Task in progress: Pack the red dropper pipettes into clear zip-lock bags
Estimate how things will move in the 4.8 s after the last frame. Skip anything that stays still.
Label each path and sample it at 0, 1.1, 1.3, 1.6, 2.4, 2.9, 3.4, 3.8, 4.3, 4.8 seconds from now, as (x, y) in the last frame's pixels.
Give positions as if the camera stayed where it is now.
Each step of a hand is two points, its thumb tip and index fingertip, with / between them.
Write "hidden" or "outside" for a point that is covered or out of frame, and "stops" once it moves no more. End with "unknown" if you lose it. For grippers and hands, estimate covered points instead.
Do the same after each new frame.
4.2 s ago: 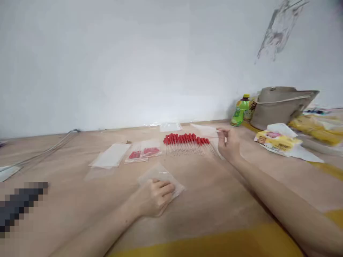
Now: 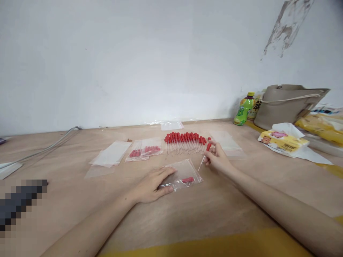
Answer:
red dropper pipette: (206, 154) (183, 176) stops
red dropper pipette: hidden hidden hidden hidden (209, 151) (201, 158) (188, 171) (182, 174) (179, 174) (179, 175)
left hand: (173, 189)/(178, 170) (174, 190)/(179, 171) (173, 190)/(177, 174) (173, 188)/(172, 181) (173, 190)/(178, 171) stops
right hand: (204, 149)/(208, 139) (191, 174)/(187, 175) (194, 175)/(190, 179) (211, 144)/(210, 144) (208, 146)/(213, 138) (199, 156)/(206, 152) (194, 169)/(191, 168) (191, 170)/(188, 169) (196, 160)/(196, 152) (204, 145)/(208, 140)

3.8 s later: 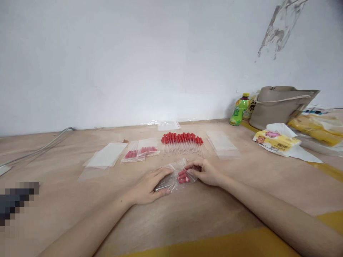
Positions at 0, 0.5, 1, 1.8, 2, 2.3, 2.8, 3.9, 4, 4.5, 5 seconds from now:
red dropper pipette: hidden hidden hidden (194, 158) (188, 164) (180, 171) (175, 172) stops
red dropper pipette: hidden hidden hidden hidden hidden hidden hidden (206, 143) (204, 139) (199, 154) (184, 167)
right hand: (188, 171)/(185, 170) (192, 161)/(193, 153) (201, 146)/(205, 141) (196, 153)/(201, 152) (192, 161)/(194, 160) (190, 167)/(188, 165) (188, 170)/(182, 172) (203, 138)/(205, 140) (203, 138)/(204, 141) (199, 151)/(204, 148) (190, 166)/(189, 167)

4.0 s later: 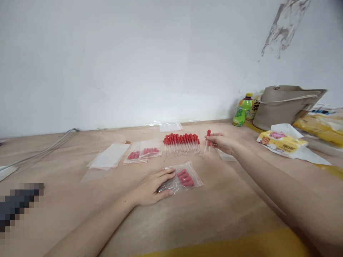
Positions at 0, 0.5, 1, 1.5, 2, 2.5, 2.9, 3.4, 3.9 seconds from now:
clear zip-lock bag: (180, 178) (180, 178) (179, 178) (178, 178) (178, 179) (179, 177) (180, 178) (183, 175) (154, 141)
red dropper pipette: (207, 141) (202, 155) (187, 169) (179, 172) hidden hidden hidden hidden hidden
left hand: (172, 194)/(177, 175) (172, 193)/(178, 174) (174, 192)/(179, 171) (172, 192)/(178, 171) (173, 193)/(181, 175) (173, 193)/(183, 177) (173, 193)/(182, 175) (170, 186)/(178, 172) (149, 161)/(144, 147)
right hand: (206, 139)/(206, 142) (202, 152)/(207, 149) (193, 168)/(191, 169) (184, 164)/(191, 173) (192, 176)/(185, 173) (185, 166)/(192, 170) (185, 167)/(188, 161) (186, 161)/(188, 163) (161, 140)/(154, 138)

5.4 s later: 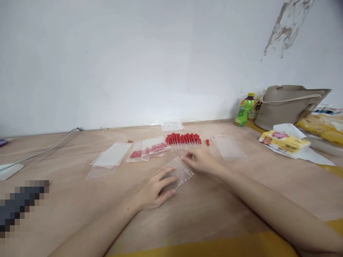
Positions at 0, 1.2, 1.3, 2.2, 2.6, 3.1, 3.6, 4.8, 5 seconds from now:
red dropper pipette: (209, 147) (201, 154) (204, 153) (187, 168) (178, 174) (178, 173) (177, 177) (179, 175) (178, 177)
red dropper pipette: hidden hidden hidden hidden hidden hidden (200, 141) (182, 171) (179, 174)
left hand: (172, 190)/(179, 178) (170, 184)/(179, 178) (171, 185)/(179, 178) (170, 184)/(175, 169) (171, 184)/(177, 169) (170, 179)/(171, 175) (168, 182)/(168, 181) (171, 182)/(174, 166) (171, 183)/(174, 166)
right hand: (186, 159)/(188, 161) (201, 152)/(208, 147) (203, 151)/(211, 147) (195, 166)/(195, 164) (187, 174)/(185, 173) (200, 149)/(200, 147) (194, 136)/(195, 135) (190, 169)/(190, 169) (191, 171)/(189, 169)

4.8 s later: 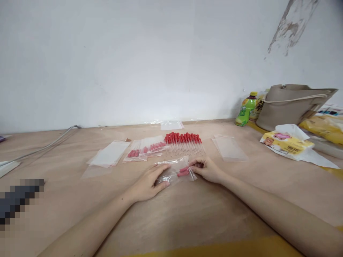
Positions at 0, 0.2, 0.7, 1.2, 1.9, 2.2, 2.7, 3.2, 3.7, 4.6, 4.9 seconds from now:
red dropper pipette: hidden hidden hidden hidden (202, 138) (204, 145) (187, 165) (176, 171) stops
red dropper pipette: hidden hidden hidden hidden hidden hidden hidden hidden (203, 146) (189, 160) (182, 166)
right hand: (188, 169)/(188, 169) (189, 171)/(188, 170) (189, 174)/(192, 175) (197, 154)/(198, 151) (199, 132)/(201, 135) (202, 141)/(208, 136) (194, 163)/(193, 162) (189, 163)/(187, 167) (201, 144)/(203, 140) (192, 157)/(195, 155) (188, 164)/(189, 162)

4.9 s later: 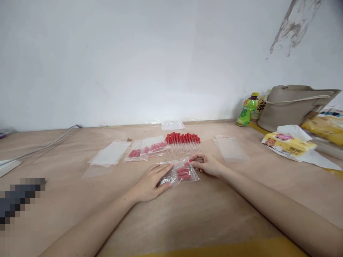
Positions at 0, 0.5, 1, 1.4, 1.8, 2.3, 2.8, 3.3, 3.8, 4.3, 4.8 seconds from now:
clear zip-lock bag: (178, 171) (178, 172) (179, 172) (178, 172) (179, 173) (178, 173) (178, 173) (178, 172) (181, 171) (167, 140) (152, 147)
red dropper pipette: (183, 166) (176, 169) (175, 169) (175, 170) (176, 170) (176, 170) (176, 170) (176, 170) (179, 167) hidden hidden
red dropper pipette: hidden hidden (203, 144) (208, 139) (203, 152) (189, 163) (178, 166) (176, 167) (178, 164) hidden hidden
left hand: (171, 184)/(174, 165) (170, 185)/(173, 165) (170, 185)/(170, 172) (170, 185)/(168, 175) (171, 186)/(169, 176) (171, 185)/(173, 166) (171, 185)/(173, 166) (171, 185)/(173, 166) (168, 177)/(170, 162) (148, 154)/(152, 148) (138, 156)/(144, 148)
right hand: (189, 164)/(190, 162) (191, 155)/(192, 157) (200, 144)/(203, 141) (207, 139)/(210, 130) (200, 150)/(208, 143) (192, 165)/(192, 162) (184, 162)/(187, 165) (188, 163)/(189, 162) (190, 163)/(187, 165) (177, 138)/(177, 137) unknown

